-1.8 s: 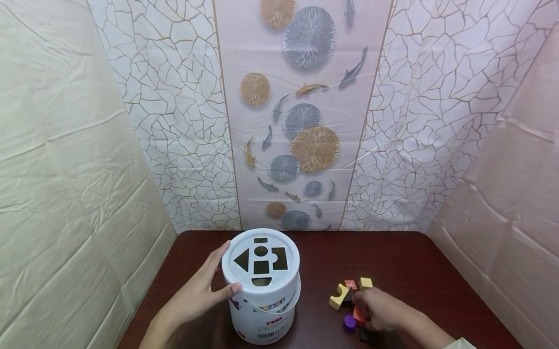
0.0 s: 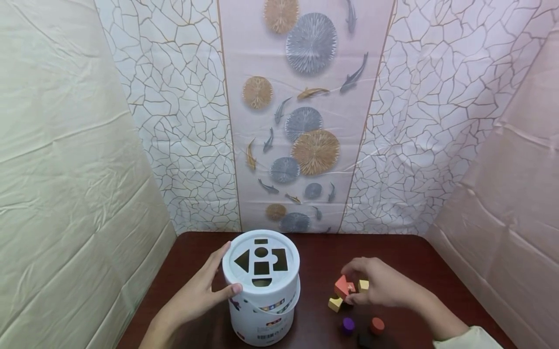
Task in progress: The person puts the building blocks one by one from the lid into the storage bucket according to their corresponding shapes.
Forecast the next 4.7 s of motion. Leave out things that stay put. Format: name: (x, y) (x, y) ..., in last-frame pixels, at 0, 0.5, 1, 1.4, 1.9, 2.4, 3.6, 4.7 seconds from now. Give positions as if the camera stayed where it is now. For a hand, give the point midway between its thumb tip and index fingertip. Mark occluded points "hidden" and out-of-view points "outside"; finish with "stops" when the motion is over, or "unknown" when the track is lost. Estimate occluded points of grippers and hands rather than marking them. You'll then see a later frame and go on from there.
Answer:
orange triangular block: (341, 286) (329, 271) (308, 257) (294, 254) (277, 253) (259, 254) (242, 257) hidden
right hand: (348, 287) (336, 271) (316, 256) (300, 254) (285, 253) (267, 253) (250, 257) (270, 251)

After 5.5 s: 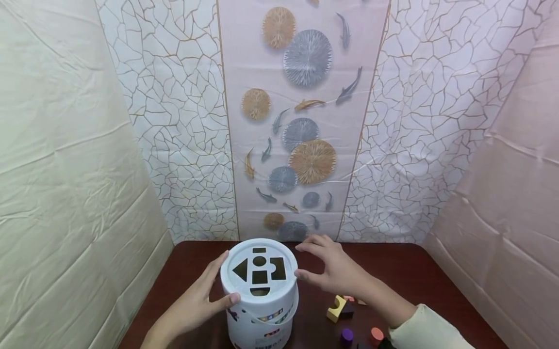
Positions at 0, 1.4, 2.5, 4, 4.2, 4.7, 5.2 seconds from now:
yellow cube block: hidden hidden (364, 295) (357, 287) (352, 284) (340, 278) (325, 275)
right hand: (299, 261) (351, 276) (366, 293) (361, 285) (356, 283) (345, 277) (331, 273)

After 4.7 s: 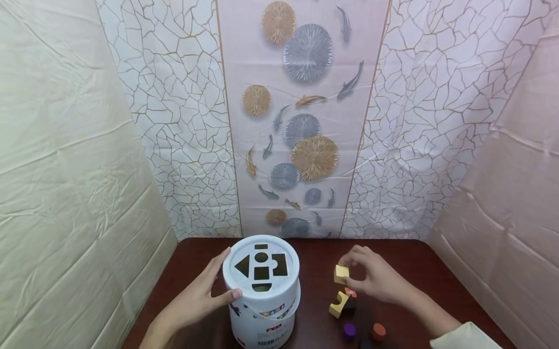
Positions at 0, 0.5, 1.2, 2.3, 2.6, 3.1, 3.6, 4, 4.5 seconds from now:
yellow cube block: (341, 274) (326, 271) (298, 265) (274, 264) (269, 264) (263, 268) (262, 270) hidden hidden
right hand: (346, 273) (333, 270) (303, 263) (278, 262) (274, 262) (268, 265) stops

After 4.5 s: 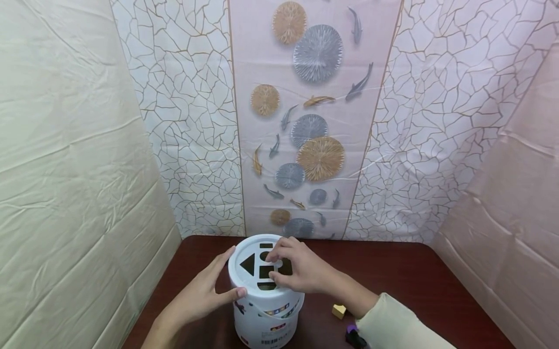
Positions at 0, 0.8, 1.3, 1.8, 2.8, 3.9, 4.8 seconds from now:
yellow arch block: (339, 310) (339, 310) (339, 310) (339, 310) (343, 304) (343, 305) (348, 293)
right hand: (275, 268) (308, 265) (331, 271) (343, 279) (346, 305) (345, 305) (351, 290)

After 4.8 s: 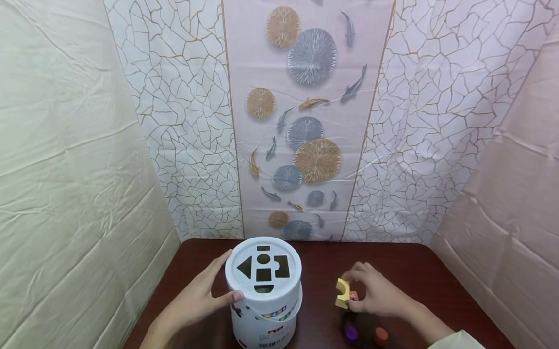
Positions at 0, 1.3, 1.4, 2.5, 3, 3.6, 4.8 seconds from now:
yellow arch block: (343, 294) (326, 274) (322, 271) (288, 260) (282, 260) (281, 262) hidden
right hand: (348, 291) (332, 272) (329, 269) (295, 257) (290, 256) (287, 260) (298, 259)

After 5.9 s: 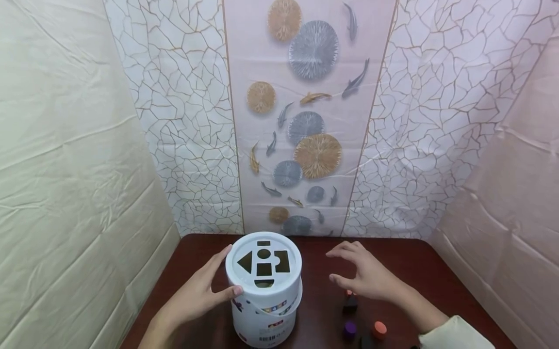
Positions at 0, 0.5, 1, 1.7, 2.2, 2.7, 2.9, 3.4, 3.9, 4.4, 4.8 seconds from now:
dark brown triangular block: (350, 304) (350, 304) (350, 304) (350, 304) (351, 302) (347, 307) (346, 307) (345, 306) (344, 302) (338, 287) (332, 276)
right hand: (332, 265) (349, 272) (351, 285) (361, 297) (357, 299) (350, 303) (349, 302) (348, 304) (348, 299) (343, 287) (339, 276)

